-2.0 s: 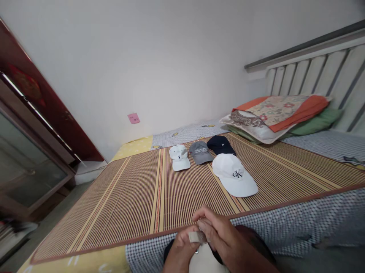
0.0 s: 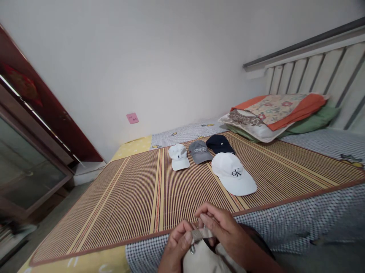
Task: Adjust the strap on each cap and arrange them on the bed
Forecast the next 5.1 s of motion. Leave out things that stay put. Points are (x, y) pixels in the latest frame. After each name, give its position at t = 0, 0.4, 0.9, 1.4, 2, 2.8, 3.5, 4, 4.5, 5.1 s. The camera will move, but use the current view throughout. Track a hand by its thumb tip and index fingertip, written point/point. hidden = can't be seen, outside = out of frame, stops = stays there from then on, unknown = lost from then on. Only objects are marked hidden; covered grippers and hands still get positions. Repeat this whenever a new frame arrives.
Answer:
beige baseball cap: (206, 257) (208, 255) (211, 258) (209, 260) (207, 261) (211, 255) (210, 254) (210, 253) stops
left hand: (190, 231)/(191, 240) (185, 225)/(190, 239) (201, 260)/(191, 244) (203, 246)/(191, 239) (192, 234)/(192, 242) (183, 229)/(182, 235) (183, 228)/(181, 225) (182, 227)/(180, 223) (183, 227)/(181, 222) (185, 228)/(183, 225)
right hand: (199, 214)/(197, 222) (204, 225)/(210, 234) (208, 225)/(213, 235) (201, 231)/(208, 237) (198, 228)/(206, 239) (226, 222)/(215, 228) (217, 215)/(219, 230) (217, 216)/(205, 211) (216, 211)/(209, 210) (217, 210)/(210, 210)

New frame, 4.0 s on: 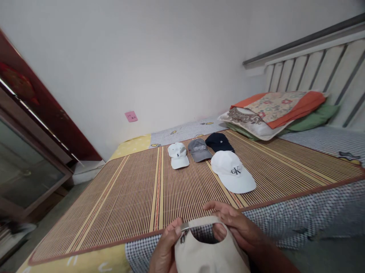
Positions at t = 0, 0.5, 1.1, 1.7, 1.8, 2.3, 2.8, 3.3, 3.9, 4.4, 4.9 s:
beige baseball cap: (209, 252) (210, 250) (212, 250) (212, 250) (212, 249) (213, 251) (216, 254) (214, 261) (215, 261) (216, 260) (212, 256)
left hand: (181, 226)/(179, 221) (182, 225)/(180, 221) (185, 226)/(182, 223) (186, 229)/(182, 233) (186, 230)/(181, 234) (189, 231)/(183, 232) (193, 228)/(188, 235) (201, 238)/(195, 241) (202, 239)/(195, 240) (201, 234)/(199, 226) (194, 230)/(194, 224)
right hand: (217, 214)/(205, 210) (216, 210)/(209, 208) (217, 208)/(210, 208) (217, 208)/(210, 208) (218, 208)/(211, 209) (218, 208)/(211, 209) (208, 221)/(204, 218) (202, 247)/(201, 238) (205, 246)/(204, 237) (203, 248)/(201, 235) (203, 221)/(203, 223)

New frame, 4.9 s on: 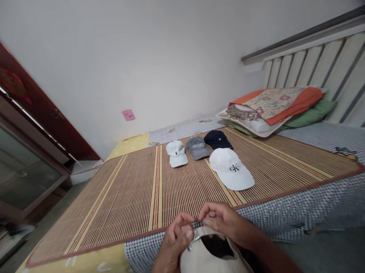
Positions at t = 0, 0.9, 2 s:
beige baseball cap: (211, 255) outside outside
left hand: (193, 229)/(193, 223) (195, 255)/(194, 258) outside
right hand: (201, 220)/(201, 222) (234, 258)/(228, 254) outside/(241, 257)

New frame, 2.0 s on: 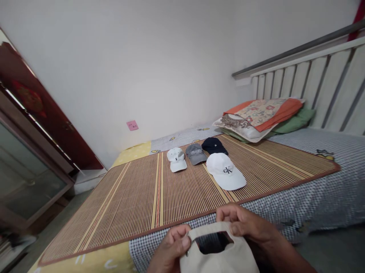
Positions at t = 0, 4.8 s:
beige baseball cap: (216, 253) (204, 220)
left hand: (188, 239)/(191, 247) (178, 209)/(196, 208)
right hand: (231, 233)/(222, 230) (214, 207)/(205, 201)

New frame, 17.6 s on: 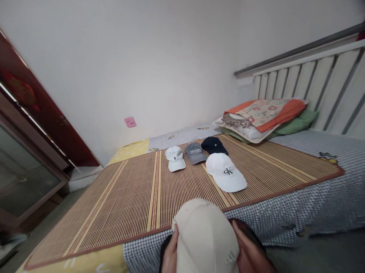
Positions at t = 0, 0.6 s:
right hand: (232, 219)/(215, 223) (236, 213)/(221, 212)

